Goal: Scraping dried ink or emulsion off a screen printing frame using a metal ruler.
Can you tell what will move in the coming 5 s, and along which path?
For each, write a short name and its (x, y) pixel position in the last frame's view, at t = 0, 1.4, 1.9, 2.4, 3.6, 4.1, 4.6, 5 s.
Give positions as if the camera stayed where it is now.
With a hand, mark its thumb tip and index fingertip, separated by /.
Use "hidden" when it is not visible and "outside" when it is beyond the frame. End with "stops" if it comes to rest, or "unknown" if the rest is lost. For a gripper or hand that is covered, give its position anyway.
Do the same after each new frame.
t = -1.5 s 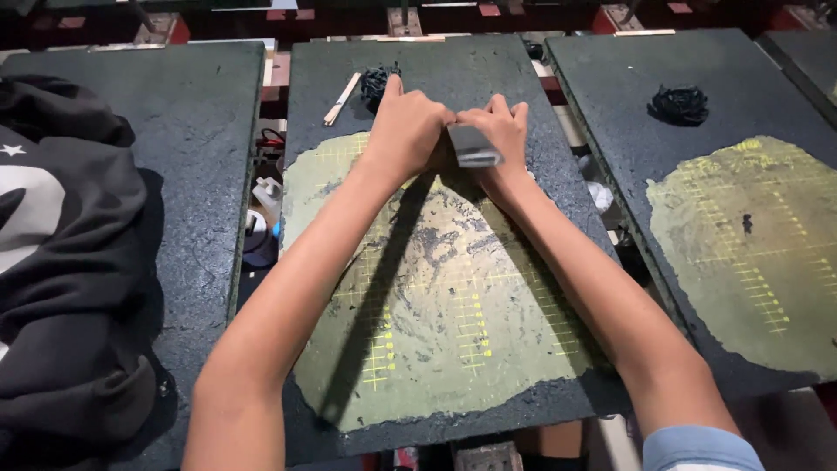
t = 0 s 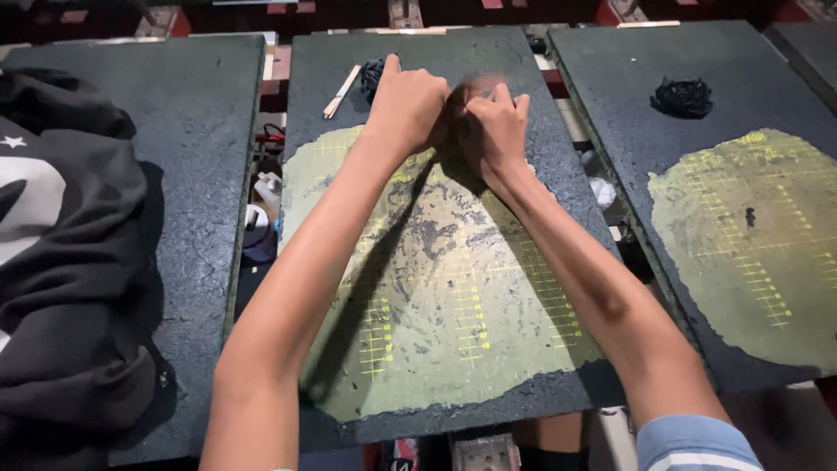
metal ruler: (473, 94) (490, 110) (517, 85) (428, 79) (429, 108) (388, 109) (391, 119) (380, 45)
left hand: (422, 110)/(424, 123) (433, 110)/(435, 130) (441, 78)/(435, 102) (372, 108)/(369, 130) (367, 128)/(368, 141) (356, 124)/(349, 147) (352, 126)/(353, 142) (329, 91)/(331, 101)
right hand: (463, 106)/(473, 128) (469, 106)/(469, 129) (482, 101)/(471, 115) (415, 108)/(401, 124) (409, 117)/(413, 136) (389, 112)/(405, 137) (398, 114)/(386, 133) (377, 101)/(370, 116)

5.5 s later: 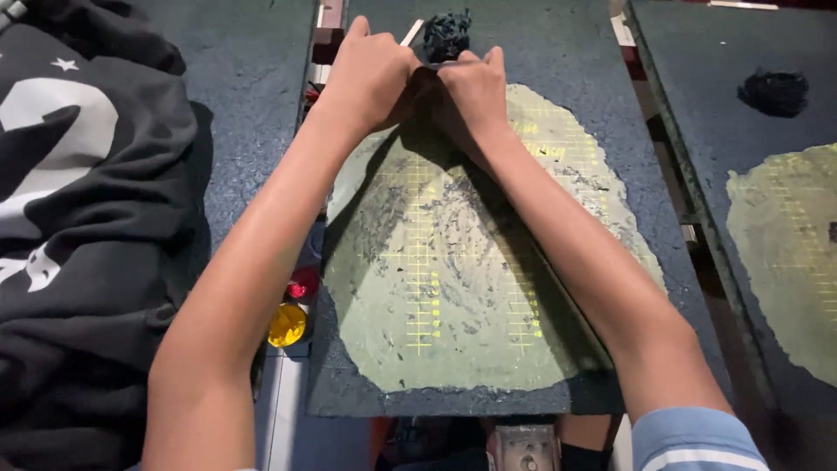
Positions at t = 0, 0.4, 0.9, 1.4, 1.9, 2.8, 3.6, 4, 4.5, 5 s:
metal ruler: (442, 68) (441, 31) (412, 83) (402, 22) (394, 51) (378, 43) (371, 84) (388, 97) (383, 22) (363, 41)
left hand: (406, 80)/(391, 102) (390, 76)/(387, 80) (377, 95)/(374, 109) (374, 68)/(374, 84) (350, 88)/(345, 102) (343, 90)/(334, 107) (329, 85)/(346, 89) (348, 118)/(338, 107) (340, 85)/(344, 84) (336, 100)/(325, 85)
right hand: (441, 76)/(453, 102) (427, 62)/(452, 95) (419, 82)/(428, 100) (425, 63)/(422, 78) (424, 82)/(423, 101) (383, 102)/(394, 111) (372, 80)/(390, 104) (371, 102)/(382, 112) (375, 85)/(393, 95) (374, 111)/(380, 123)

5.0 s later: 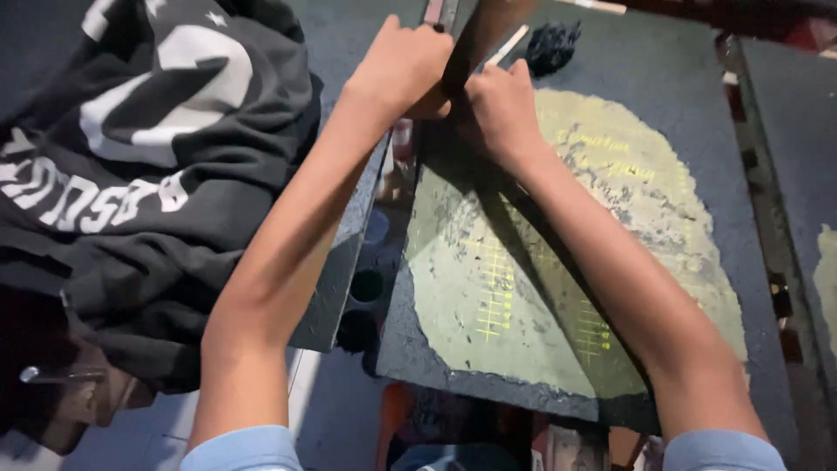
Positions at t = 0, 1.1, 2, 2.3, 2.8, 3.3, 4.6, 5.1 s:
metal ruler: (481, 37) (428, 61) (444, 79) (435, 62) (465, 62) (451, 85) (448, 89) (499, 142)
left hand: (442, 89)/(435, 73) (427, 99)/(425, 99) (429, 95)/(433, 83) (423, 89)/(422, 100) (429, 69)/(424, 87) (432, 93)/(429, 101) (427, 92)/(438, 90) (437, 65)/(439, 70)
right hand: (474, 105)/(478, 117) (464, 109)/(461, 114) (459, 94)/(464, 104) (452, 99)/(461, 109) (469, 92)/(475, 103) (467, 95)/(471, 108) (465, 90)/(472, 111) (455, 80)/(456, 82)

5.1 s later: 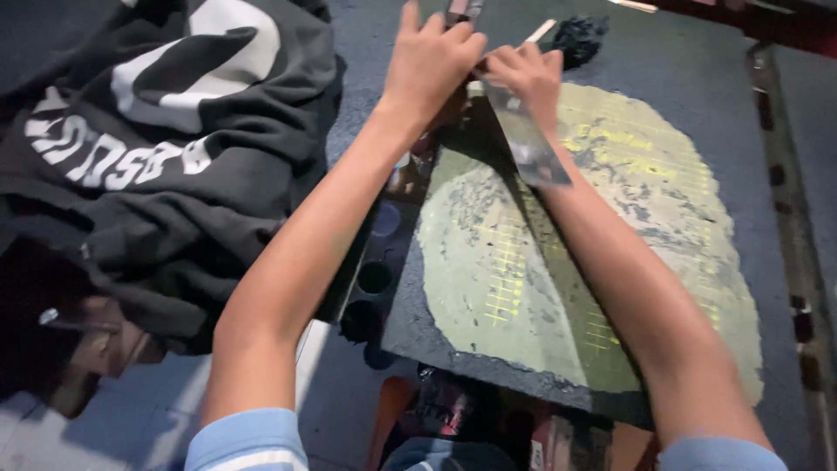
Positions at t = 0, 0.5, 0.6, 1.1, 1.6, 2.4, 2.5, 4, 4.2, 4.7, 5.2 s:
metal ruler: (521, 131) (498, 58) (525, 10) outside outside (501, 79) (509, 62) (451, 121) (475, 119) (479, 150) (475, 138)
left hand: (464, 49)/(465, 54) (445, 81)/(461, 76) (454, 70)/(461, 79) (472, 47)/(486, 46) (455, 69)/(478, 59) (457, 70)/(459, 72) (447, 75)/(459, 73) (470, 73)/(458, 73) (459, 76)/(463, 82) (470, 50)/(468, 69) (456, 64)/(468, 73)
right hand: (480, 65)/(481, 67) (490, 85)/(495, 94) (482, 86)/(488, 88) (484, 67)/(482, 57) (493, 76)/(496, 91) (489, 80)/(484, 89) (490, 89)/(495, 99) (496, 84)/(495, 95) (503, 92)/(498, 99) (480, 70)/(489, 73) (494, 84)/(503, 100)

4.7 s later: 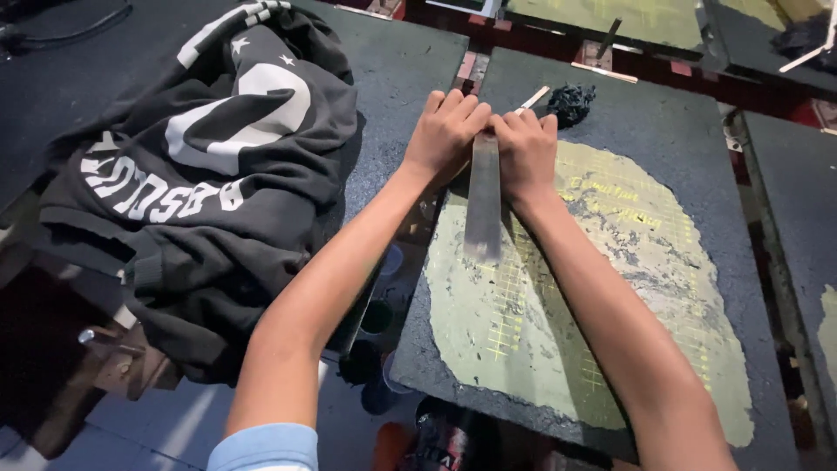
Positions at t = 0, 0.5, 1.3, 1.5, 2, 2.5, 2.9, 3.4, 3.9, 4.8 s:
metal ruler: (484, 196) (481, 185) (488, 141) (497, 161) (575, 183) (527, 116) (529, 97) (515, 157) (507, 125) (523, 115)
left hand: (477, 112)/(476, 127) (464, 122)/(475, 131) (458, 130)/(475, 126) (457, 122)/(473, 128) (478, 105)/(482, 91) (486, 148)/(507, 109) (485, 133)/(494, 131) (476, 140)/(489, 136) (487, 117)/(492, 124) (493, 117)/(497, 120)
right hand: (485, 127)/(494, 130) (498, 140)/(505, 154) (494, 140)/(500, 150) (492, 138)/(501, 147) (506, 132)/(496, 118) (502, 139)/(502, 137) (504, 142)/(511, 148) (504, 133)/(516, 152) (511, 128)/(499, 124) (515, 132)/(518, 140)

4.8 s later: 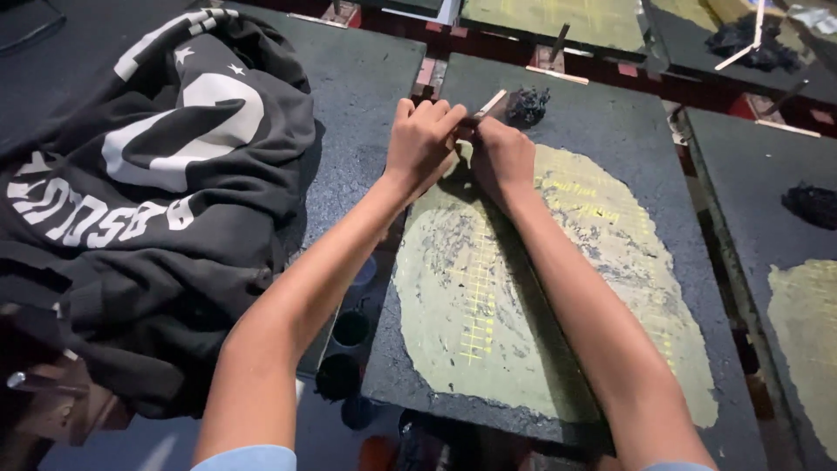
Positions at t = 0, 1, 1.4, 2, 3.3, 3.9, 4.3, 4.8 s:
metal ruler: (481, 115) (475, 67) (474, 133) (474, 87) (478, 121) (497, 70) (509, 90) (513, 76)
left hand: (452, 119)/(456, 121) (439, 135)/(451, 103) (430, 120)/(445, 124) (440, 136)/(442, 132) (461, 123)/(468, 132) (472, 102)/(462, 115) (466, 111)/(505, 97) (487, 105)/(495, 100)
right hand: (474, 133)/(478, 141) (464, 136)/(467, 138) (462, 130)/(453, 128) (462, 138)/(471, 142) (474, 143)/(495, 140) (476, 130)/(494, 120) (518, 136)/(515, 139) (496, 113)/(510, 107)

